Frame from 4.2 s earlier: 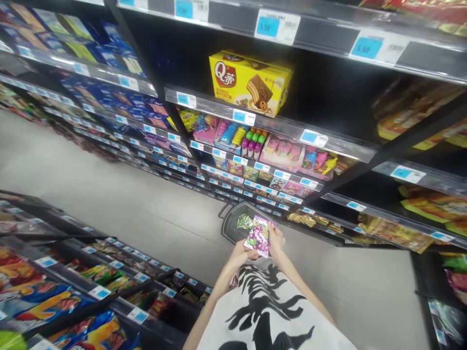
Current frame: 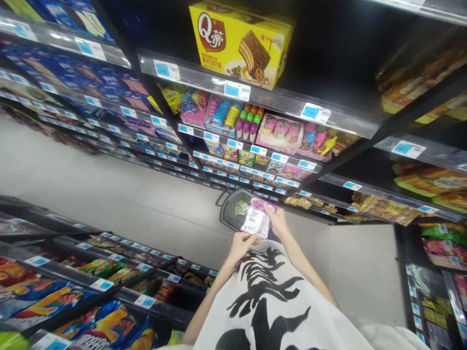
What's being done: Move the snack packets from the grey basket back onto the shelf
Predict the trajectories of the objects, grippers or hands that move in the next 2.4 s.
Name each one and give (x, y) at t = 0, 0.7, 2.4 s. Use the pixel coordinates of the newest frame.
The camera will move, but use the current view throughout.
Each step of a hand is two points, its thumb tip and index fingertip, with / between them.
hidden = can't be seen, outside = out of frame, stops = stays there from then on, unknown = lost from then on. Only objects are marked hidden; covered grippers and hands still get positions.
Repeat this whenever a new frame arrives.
left hand: (258, 234)/(261, 239) (258, 234)/(260, 239) (249, 240)/(257, 223)

